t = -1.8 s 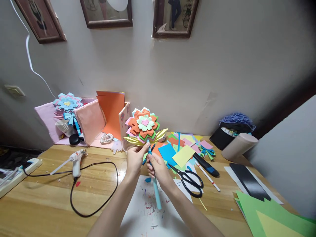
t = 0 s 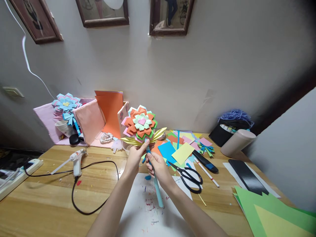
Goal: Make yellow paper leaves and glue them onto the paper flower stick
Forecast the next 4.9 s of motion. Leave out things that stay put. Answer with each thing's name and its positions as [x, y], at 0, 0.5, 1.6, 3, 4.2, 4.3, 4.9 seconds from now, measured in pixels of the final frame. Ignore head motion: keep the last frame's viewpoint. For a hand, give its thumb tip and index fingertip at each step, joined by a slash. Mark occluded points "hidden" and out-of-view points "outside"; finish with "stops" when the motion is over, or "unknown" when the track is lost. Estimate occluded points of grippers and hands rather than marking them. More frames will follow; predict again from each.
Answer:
orange and green paper flower on blue stick: [143, 132] [143, 133] [144, 132] [159, 130] [172, 101] [166, 93] [158, 106]
left hand: [150, 141]/[151, 139] [149, 141]/[151, 138] [151, 143]/[154, 148] [162, 148]/[166, 148] [163, 158]/[164, 155] [160, 162]/[163, 159] [159, 168]/[165, 164]
right hand: [147, 152]/[147, 161] [147, 152]/[147, 161] [149, 151]/[149, 159] [159, 149]/[155, 156] [171, 127]/[168, 126] [164, 117]/[162, 117] [155, 124]/[156, 123]

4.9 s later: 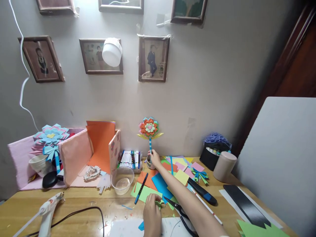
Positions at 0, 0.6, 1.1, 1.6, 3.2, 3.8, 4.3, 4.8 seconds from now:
orange and green paper flower on blue stick: [150, 133] [155, 134] [155, 134] [155, 134] [155, 133] [154, 137] [154, 163] [159, 235]
left hand: [155, 209]/[161, 203] [154, 208]/[160, 202] [155, 206]/[160, 203] [155, 204]/[159, 202] [157, 145]/[156, 145] [158, 151]/[158, 155] [154, 175]/[154, 179] [147, 176]/[147, 170]
right hand: [148, 151]/[148, 150] [149, 155]/[149, 154] [151, 154]/[152, 152] [166, 125]/[164, 127] [164, 125]/[165, 125] [174, 124]/[172, 123] [185, 159]/[185, 154] [203, 212]/[205, 213]

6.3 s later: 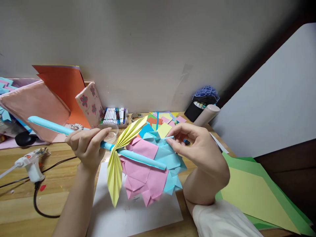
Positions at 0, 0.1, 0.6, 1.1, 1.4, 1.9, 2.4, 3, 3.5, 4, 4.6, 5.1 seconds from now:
orange and green paper flower on blue stick: [136, 158] [136, 149] [139, 141] [140, 141] [140, 141] [143, 143] [144, 144] [141, 140] [141, 140] [139, 140] stops
left hand: [107, 133]/[110, 130] [110, 131]/[113, 127] [111, 131]/[118, 128] [113, 131]/[119, 127] [113, 131]/[119, 127] [115, 132]/[124, 129] [117, 133]/[125, 130] [112, 130]/[118, 127] stops
right hand: [169, 138]/[169, 138] [169, 134]/[170, 133] [166, 128]/[167, 128] [169, 126]/[166, 126] [170, 123]/[165, 121] [162, 128]/[164, 130] [164, 125]/[163, 129] [165, 126]/[166, 123] [170, 119]/[166, 121] [171, 126]/[170, 129] stops

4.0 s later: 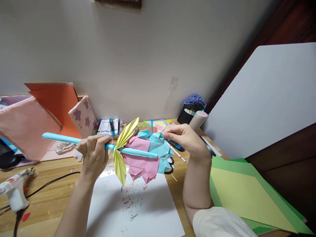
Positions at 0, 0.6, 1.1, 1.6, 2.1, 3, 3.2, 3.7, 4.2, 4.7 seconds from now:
orange and green paper flower on blue stick: [133, 151] [133, 152] [133, 153] [133, 155] [133, 161] [133, 159] [134, 155] [135, 155] [135, 151] [135, 151]
right hand: [163, 136]/[162, 139] [163, 137]/[162, 140] [163, 138]/[163, 140] [164, 136]/[165, 140] [165, 144]/[168, 144] [165, 143]/[165, 144] [164, 141]/[163, 142] [162, 137]/[163, 141] [159, 128]/[158, 134] [159, 129]/[157, 133]

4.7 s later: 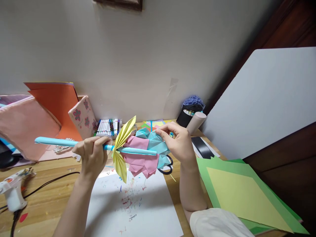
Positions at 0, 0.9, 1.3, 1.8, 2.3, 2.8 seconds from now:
orange and green paper flower on blue stick: [134, 151] [120, 139] [85, 119] [125, 97] [126, 100] [127, 100]
clear plastic bowl: hidden hidden hidden [66, 186] [67, 184] [91, 180]
left hand: [103, 144]/[108, 140] [118, 142]/[120, 144] [107, 138]/[112, 145] [114, 139]/[116, 133] [109, 138]/[114, 136] [108, 148]/[112, 143]
right hand: [158, 130]/[157, 134] [161, 121]/[156, 129] [118, 157]/[116, 154] [124, 130]/[122, 133] [127, 122]/[129, 125] [128, 125]/[128, 123]

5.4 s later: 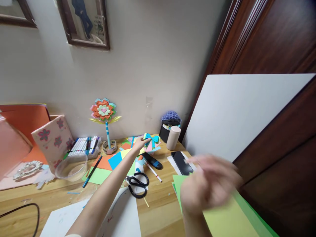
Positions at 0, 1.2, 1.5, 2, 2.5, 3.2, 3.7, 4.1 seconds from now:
orange and green paper flower on blue stick: [105, 117] [105, 117] [105, 117] [105, 117] [105, 117] [105, 118] [51, 125] outside
white hot glue gun: outside outside outside outside [32, 184] [121, 151] [80, 164] [45, 186]
blue and green paper bow: [151, 140] [92, 188] [94, 192] [94, 192] [94, 192] [94, 192] [94, 192] hidden
left hand: [151, 138]/[150, 139] [76, 196]/[80, 189] outside outside [8, 222]/[20, 206] [112, 137]/[111, 135] [55, 170]/[62, 175] [5, 216]/[17, 220]
right hand: [177, 162]/[178, 151] [93, 183]/[99, 186] [102, 179]/[109, 175] outside [8, 201]/[15, 197] [109, 156]/[108, 154] [65, 185]/[63, 200] [32, 212]/[35, 217]

